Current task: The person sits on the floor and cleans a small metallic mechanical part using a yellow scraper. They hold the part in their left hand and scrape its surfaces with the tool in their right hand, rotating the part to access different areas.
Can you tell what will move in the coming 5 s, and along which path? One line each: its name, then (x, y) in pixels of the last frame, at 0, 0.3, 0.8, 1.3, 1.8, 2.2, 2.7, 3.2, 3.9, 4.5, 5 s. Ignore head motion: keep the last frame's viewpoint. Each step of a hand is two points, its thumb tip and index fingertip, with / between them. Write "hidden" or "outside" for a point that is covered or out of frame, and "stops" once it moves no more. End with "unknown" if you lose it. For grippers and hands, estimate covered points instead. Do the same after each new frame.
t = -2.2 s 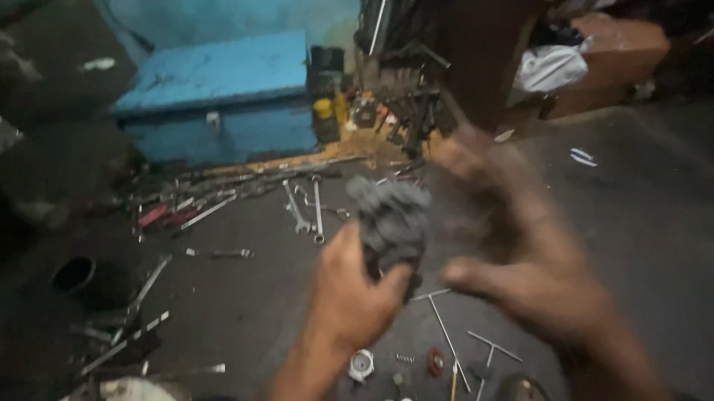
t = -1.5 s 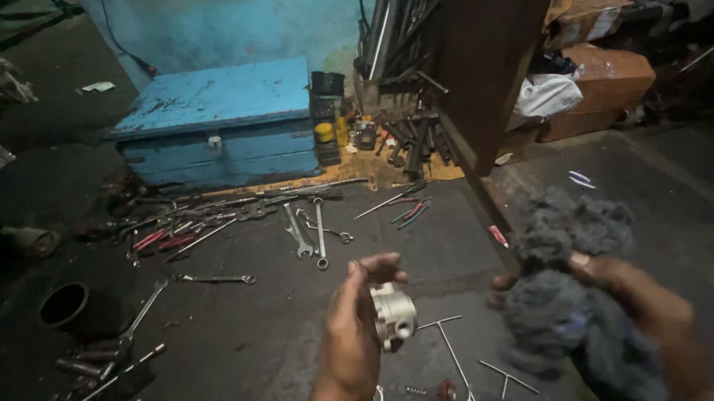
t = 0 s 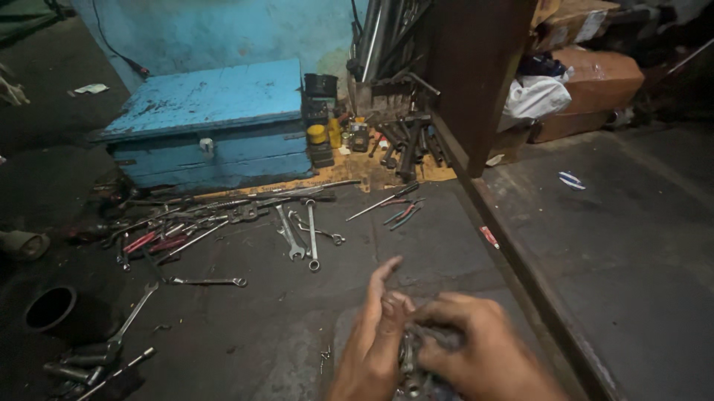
grey cleaning rag: (441, 340) (494, 327) (477, 340) (490, 353) hidden hidden hidden hidden hidden hidden hidden
silver metal valve housing: (411, 365) (409, 358) (406, 360) (402, 350) (375, 322) (357, 330) (347, 335) (343, 329) (373, 355) (367, 354) (372, 356)
yellow and black scraper blade: hidden hidden hidden hidden hidden outside outside outside (444, 292) (442, 333) (444, 333)
left hand: (386, 300)/(394, 263) (346, 278)/(407, 263) (339, 268)/(418, 258) (352, 275)/(409, 266) (351, 285)/(365, 277) (334, 297)/(346, 286) (325, 306)/(337, 291) (321, 296)/(338, 283) (329, 308)/(388, 310) (320, 297)/(369, 299) (307, 286)/(399, 284)
right hand: (432, 351)/(418, 317) (481, 303)/(469, 274) (460, 318)/(456, 292) (475, 297)/(466, 281) outside outside outside outside (452, 302)/(438, 272) (442, 368)/(434, 311) (441, 361)/(429, 311)

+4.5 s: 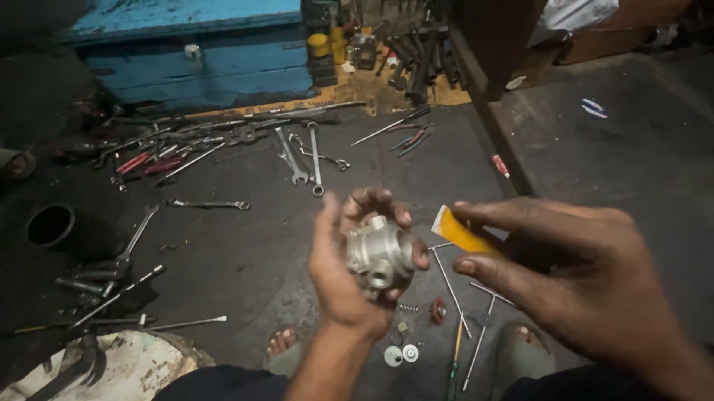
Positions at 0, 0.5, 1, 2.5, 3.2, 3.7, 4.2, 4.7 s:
silver metal valve housing: (379, 256) (386, 258) (402, 272) (404, 232) (420, 217) (418, 226) (382, 231) (386, 232)
yellow and black scraper blade: (469, 236) (473, 234) (501, 258) (483, 228) (502, 204) (493, 239) (450, 255) (432, 245)
left hand: (328, 194)/(384, 199) (312, 181)/(422, 181) (329, 184)/(430, 186) (447, 228)/(420, 211) (427, 210)/(418, 182) (400, 188)/(411, 194) (353, 198)/(375, 203) (362, 208)/(376, 205)
right hand: (468, 271)/(463, 211) (469, 264)/(461, 209) (459, 299)/(459, 233) (491, 232)/(465, 195) (510, 229)/(503, 179) (487, 258)/(473, 206) (447, 276)/(437, 230) (425, 260)/(417, 217)

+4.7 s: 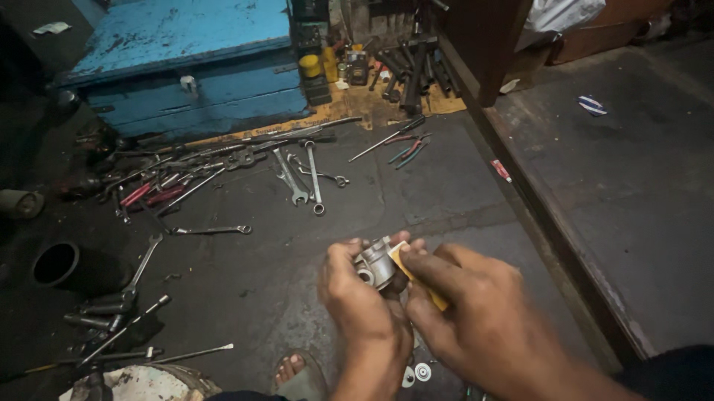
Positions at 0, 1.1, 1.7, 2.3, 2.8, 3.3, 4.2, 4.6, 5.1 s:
yellow and black scraper blade: (422, 278) (412, 271) (393, 250) (390, 246) (393, 250) (397, 253) (396, 253) (398, 247) (405, 262)
left hand: (349, 244)/(365, 237) (346, 242)/(376, 235) (343, 238)/(390, 231) (342, 240)/(383, 232) (342, 239)/(386, 233) (345, 241)/(374, 236) (343, 241)/(385, 236) (344, 241)/(379, 235) (341, 237)/(374, 231)
right hand: (416, 295)/(404, 251) (406, 283)/(399, 245) (398, 283)/(393, 241) (398, 285)/(396, 244) (405, 285)/(397, 245) (404, 283)/(402, 245) (406, 293)/(399, 248) (406, 289)/(402, 245) (406, 285)/(399, 234)

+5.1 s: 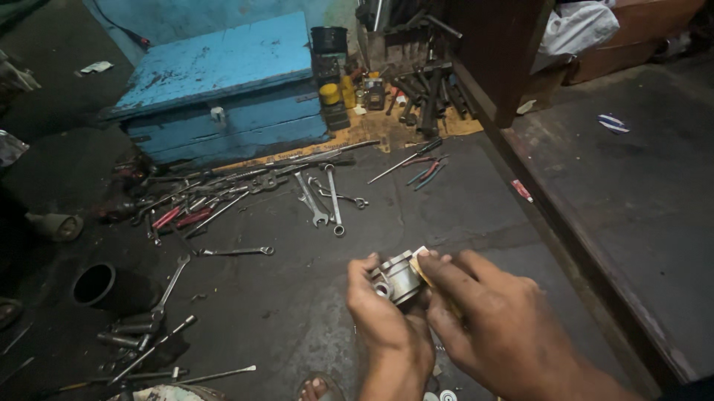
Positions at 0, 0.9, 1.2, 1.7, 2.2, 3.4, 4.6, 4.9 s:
silver metal valve housing: (397, 278) (401, 275) (398, 274) (393, 279) (390, 279) (396, 256) (393, 270) (390, 275)
yellow and black scraper blade: (431, 281) (450, 309) (461, 249) (476, 256) (471, 261) (509, 242) (450, 241) (460, 244)
left hand: (367, 257)/(399, 251) (363, 254)/(388, 252) (360, 257)/(388, 252) (361, 264)/(385, 253) (360, 264)/(391, 256) (361, 233)/(372, 224) (366, 252)/(388, 249) (360, 258)/(388, 253)
right hand: (433, 303)/(424, 254) (473, 283)/(445, 254) (458, 270)/(444, 266) (442, 265)/(433, 277) (427, 283)/(427, 301) (441, 272)/(432, 261) (420, 284)/(408, 276) (419, 283)/(408, 280)

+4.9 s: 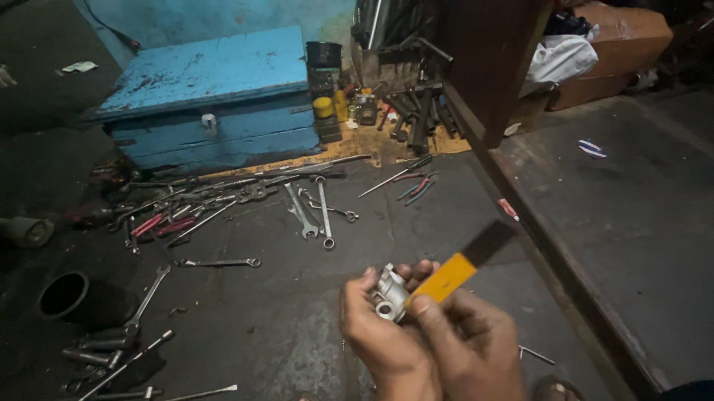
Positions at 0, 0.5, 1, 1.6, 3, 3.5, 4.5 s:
yellow and black scraper blade: (462, 265) (466, 270) (468, 275) (454, 278) (472, 282) (461, 285) (461, 273)
right hand: (421, 304)/(409, 300) (421, 309)/(413, 308) (421, 313)/(412, 311) (418, 316)/(409, 309) (421, 313)/(411, 321) (416, 315)/(404, 315) (420, 308)/(410, 314)

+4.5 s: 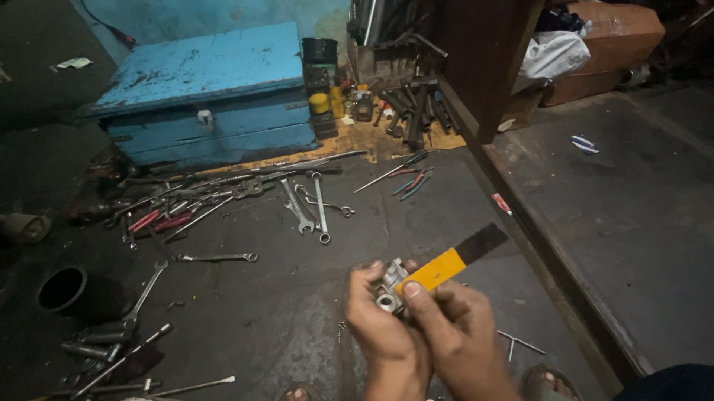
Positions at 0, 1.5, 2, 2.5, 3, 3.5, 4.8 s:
silver metal valve housing: (392, 287) (395, 287) (400, 286) (403, 288) (406, 288) (398, 291) (408, 293)
yellow and black scraper blade: (453, 261) (454, 255) (466, 263) (462, 252) (467, 251) (450, 266) (464, 259)
left hand: (366, 269)/(386, 267) (372, 268)/(387, 264) (379, 270)/(393, 267) (386, 268)/(397, 274) (385, 268)/(398, 279) (379, 276)/(393, 279) (387, 274)/(399, 281)
right hand: (413, 295)/(403, 301) (415, 291)/(406, 302) (424, 293)/(412, 293) (419, 287)/(416, 293) (422, 285)/(419, 279) stops

